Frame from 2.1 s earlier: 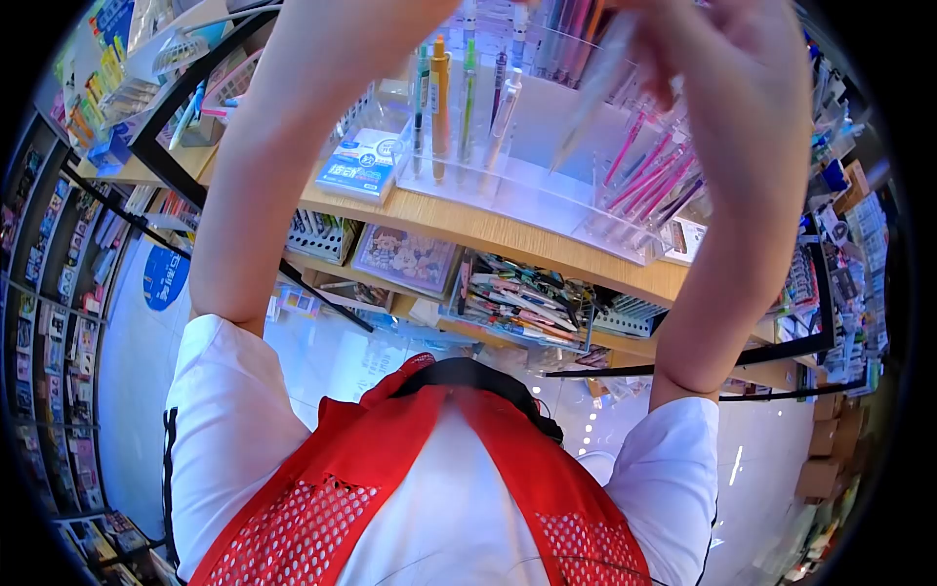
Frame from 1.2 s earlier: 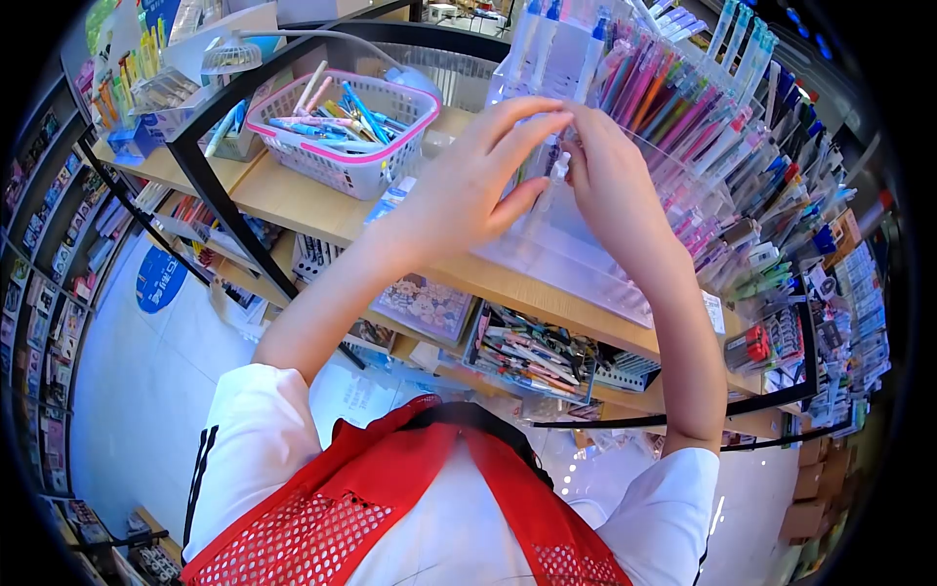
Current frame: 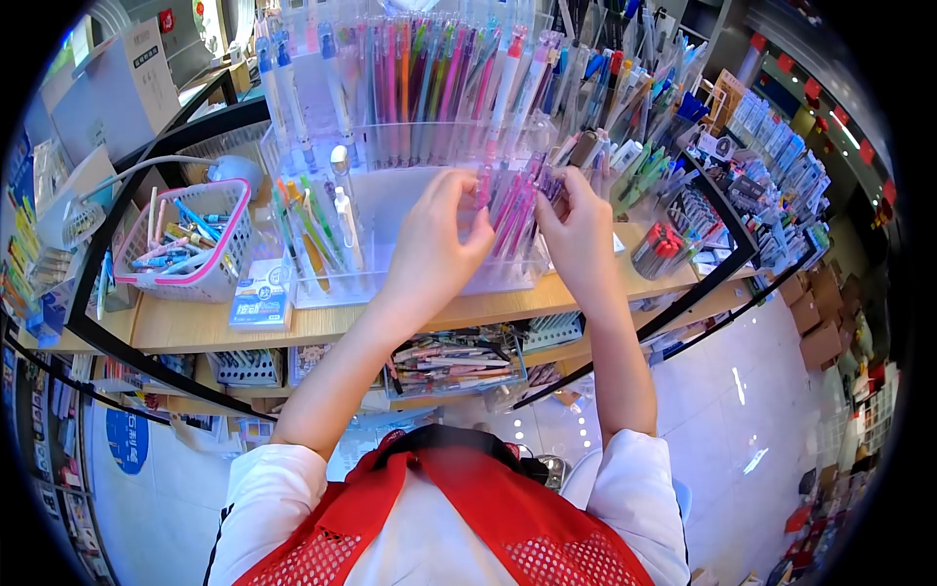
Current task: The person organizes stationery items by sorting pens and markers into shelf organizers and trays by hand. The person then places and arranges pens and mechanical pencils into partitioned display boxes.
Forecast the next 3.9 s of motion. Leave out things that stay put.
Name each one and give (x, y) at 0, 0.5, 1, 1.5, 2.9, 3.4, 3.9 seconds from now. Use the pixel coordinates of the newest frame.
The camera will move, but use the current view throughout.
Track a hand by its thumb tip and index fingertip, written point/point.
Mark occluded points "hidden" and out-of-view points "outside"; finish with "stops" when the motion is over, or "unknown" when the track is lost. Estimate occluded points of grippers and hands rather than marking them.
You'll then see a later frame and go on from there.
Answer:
clear cup of red markers: (657, 251) (657, 251) (657, 251) (666, 236) (683, 220) (653, 214) (677, 221)
clear cup of green and blue markers: (684, 249) (684, 249) (684, 249) hidden (684, 226) (674, 220) (667, 218)
left hand: (486, 217)/(478, 186) (474, 278)/(463, 233) (474, 260)/(470, 228) (575, 262)/(575, 223) (682, 238)/(698, 199) (650, 230)/(655, 198) (677, 241)/(677, 197)
right hand: (530, 195)/(546, 183) (525, 291)/(549, 244) (676, 266)/(708, 248) (659, 240)/(688, 209) (689, 228)/(684, 207) (656, 232)/(681, 200) (663, 232)/(676, 203)

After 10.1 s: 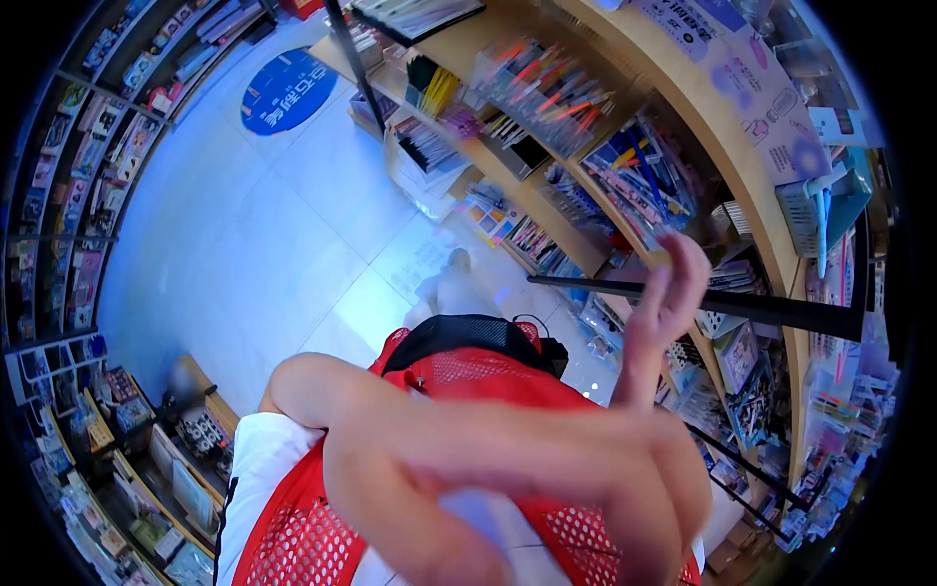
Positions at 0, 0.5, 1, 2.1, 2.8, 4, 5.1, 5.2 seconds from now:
clear box of orange and multicolored pens: (545, 91) (544, 82) (503, 80) (499, 119) (498, 109) (530, 43) (529, 53) (529, 53)
clear tray of assorted pens: (644, 179) (644, 179) (644, 179) (644, 179) (644, 179) (644, 171) (625, 171) (625, 170)
left hand: outside (517, 100)/(517, 89) (464, 103)/(461, 94) (541, 72)/(539, 80) (543, 76)/(535, 79) (502, 52)/(525, 47) (565, 158)/(567, 137) (566, 155)/(570, 134)
right hand: (657, 265)/(670, 237) (561, 100)/(572, 100) (502, 96)/(524, 85) (541, 83)/(548, 95) (559, 81)/(582, 77) (629, 187)/(649, 177) (616, 205)/(623, 199) (626, 190)/(641, 175)

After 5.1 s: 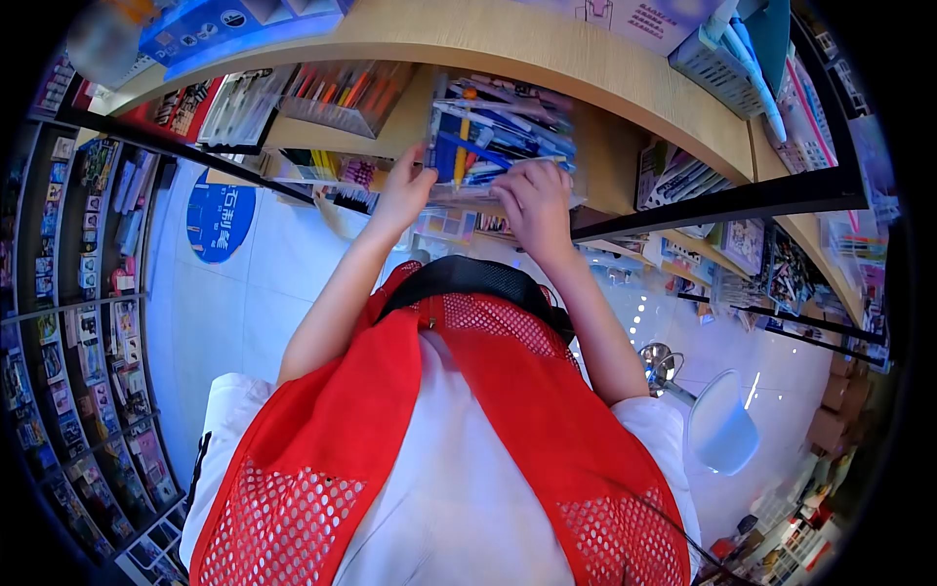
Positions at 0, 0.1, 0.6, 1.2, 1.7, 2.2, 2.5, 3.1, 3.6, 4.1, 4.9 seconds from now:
clear tray of assorted pens: (502, 139) (500, 140) (490, 141) (504, 146) (504, 146) (474, 148) (476, 142) (477, 140) (478, 148) (486, 149) (499, 144)
bunch of blue pens: (445, 152) (445, 152) (445, 152) (445, 152) (445, 152) (445, 152) (445, 152) (430, 139) (432, 142) (460, 142) (329, 253)
left hand: (433, 172)/(428, 145) (430, 170)/(427, 141) (418, 155)/(417, 129) (470, 129)/(448, 93) (476, 103)/(457, 93) (519, 172)/(507, 151) (500, 203)/(503, 162) (497, 211)/(505, 169) (494, 210)/(501, 166) (489, 209)/(494, 165) (320, 192)/(391, 166)
right hand: (501, 191)/(503, 182) (501, 171)/(505, 148) (501, 132)/(507, 85) (529, 94)/(540, 72) (520, 129)/(538, 104) (463, 116)/(446, 108) (455, 144)/(427, 141) (449, 139)/(430, 138) (447, 146)/(435, 147) (453, 141)/(430, 135) (397, 327)/(373, 324)

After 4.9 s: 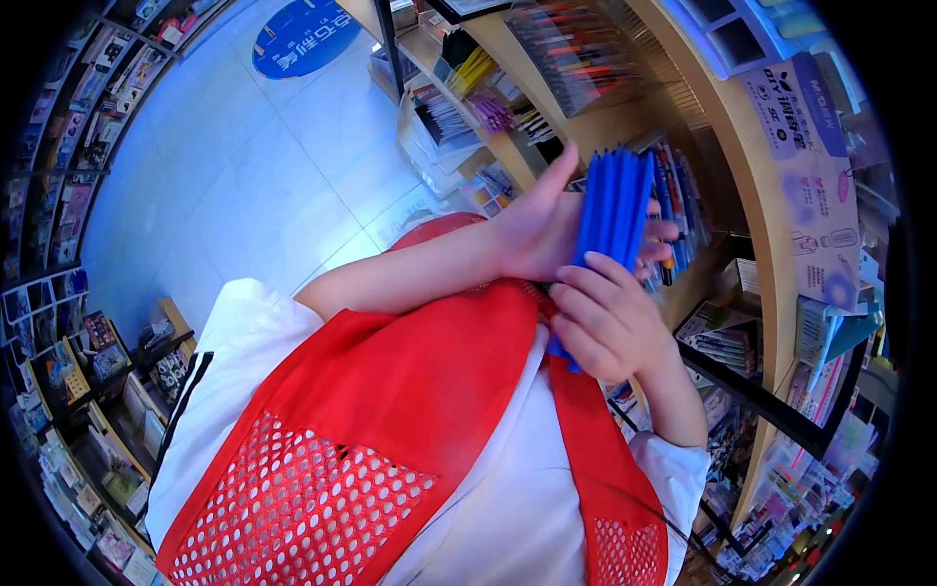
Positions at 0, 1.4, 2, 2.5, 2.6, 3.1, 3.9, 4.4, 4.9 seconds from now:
bunch of blue pens: (609, 234) (294, 181) (287, 166) (395, 54) (398, 54) (416, 50) (432, 80) (430, 81) (423, 87)
bunch of pink pens: (490, 111) (489, 103) (501, 88) (505, 87) (505, 88) (501, 85) (506, 95) (499, 95) (488, 106)
bunch of dark green pens: (455, 50) (455, 50) (455, 50) (455, 50) (455, 50) (426, 31) (462, 58) stops
left hand: (598, 156)/(656, 201) (302, 184)/(304, 183) (294, 168)/(295, 166) (412, 58)/(412, 52) (416, 55)/(415, 50) (431, 61)/(435, 50) (438, 100)/(451, 91) (436, 101)/(452, 91) (429, 103)/(442, 96)
right hand: (562, 324)/(562, 313) (479, 95)/(504, 100) (487, 78)/(514, 83) (489, 82)/(518, 86) (489, 82)/(517, 86) (484, 78)/(515, 88) (477, 113)/(505, 109) (473, 118)/(479, 102) (466, 125)/(470, 109)

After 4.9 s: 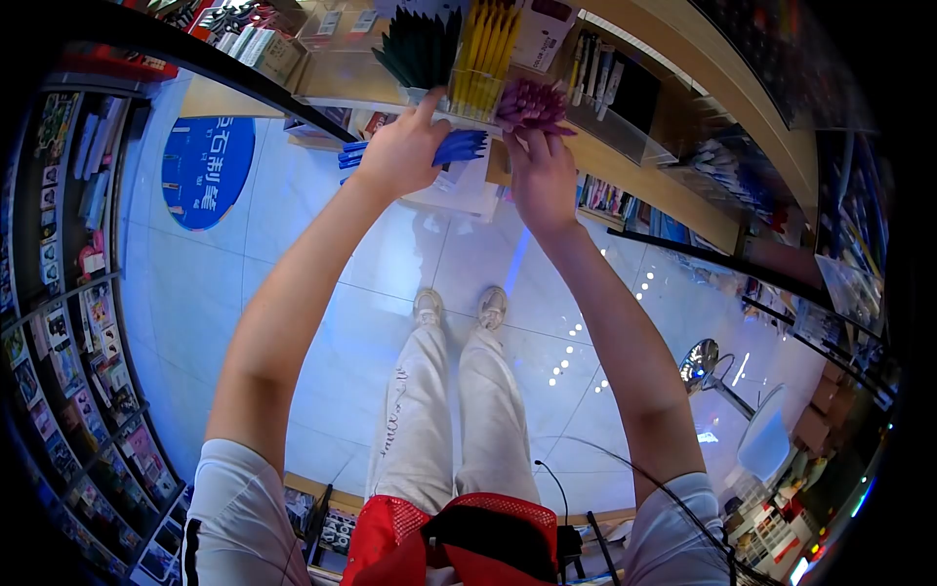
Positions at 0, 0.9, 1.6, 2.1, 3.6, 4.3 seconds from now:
bunch of blue pens: (414, 151) (416, 159) (408, 163) (412, 166) (435, 158) (433, 169)
bunch of pink pens: (533, 107) (538, 78) stops
left hand: (430, 158)/(442, 134) (433, 170)/(440, 143) (425, 171)/(433, 151) (427, 173)/(434, 153) (452, 168)/(454, 146) (454, 182)/(456, 150)
right hand: (519, 160)/(510, 131) (499, 114)/(482, 77) (474, 113)/(471, 110) (523, 148)/(509, 109) (534, 154)/(528, 118) (540, 217)/(550, 184)

